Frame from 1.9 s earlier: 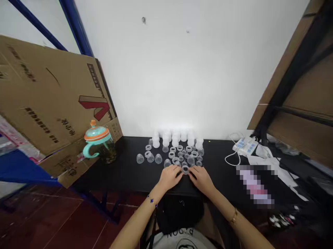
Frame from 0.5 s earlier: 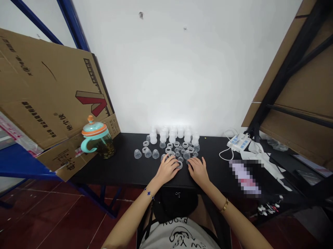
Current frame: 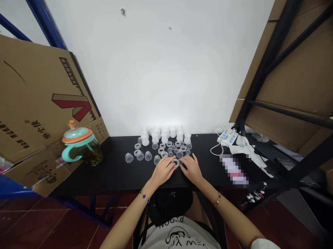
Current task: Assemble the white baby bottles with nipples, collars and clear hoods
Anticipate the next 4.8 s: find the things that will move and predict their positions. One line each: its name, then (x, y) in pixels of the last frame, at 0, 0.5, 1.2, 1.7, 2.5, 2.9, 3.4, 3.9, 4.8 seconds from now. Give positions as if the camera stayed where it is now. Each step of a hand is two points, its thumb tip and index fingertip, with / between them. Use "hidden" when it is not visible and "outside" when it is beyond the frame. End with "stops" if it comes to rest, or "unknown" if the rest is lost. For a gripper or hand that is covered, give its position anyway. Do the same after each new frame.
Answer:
white bottle collar ring: (175, 163) (175, 141) (170, 141) (171, 142) (173, 142) stops
clear silicone nipple: hidden (185, 138) (176, 148) (177, 147) (180, 144) (180, 145) (178, 145) stops
left hand: (174, 168)/(177, 166) (179, 142)/(178, 141) (172, 142)/(171, 142) (173, 143)/(166, 137) (171, 141)/(172, 139) (171, 141)/(173, 141) (172, 141)/(174, 141) stops
right hand: (181, 164)/(178, 161) (185, 138)/(185, 134) (179, 148)/(175, 147) (179, 149)/(175, 147) (181, 143)/(180, 142) (181, 143)/(180, 144) (179, 146)/(178, 143) (176, 146)/(175, 145) (177, 145)/(179, 146)

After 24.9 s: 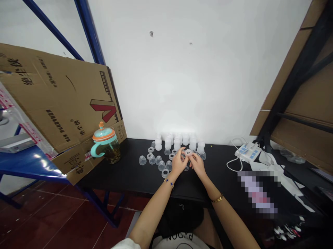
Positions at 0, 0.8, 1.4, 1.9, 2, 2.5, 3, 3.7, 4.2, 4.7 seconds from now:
left hand: (187, 156)/(185, 148) (187, 156)/(187, 152) (187, 156)/(187, 152) stops

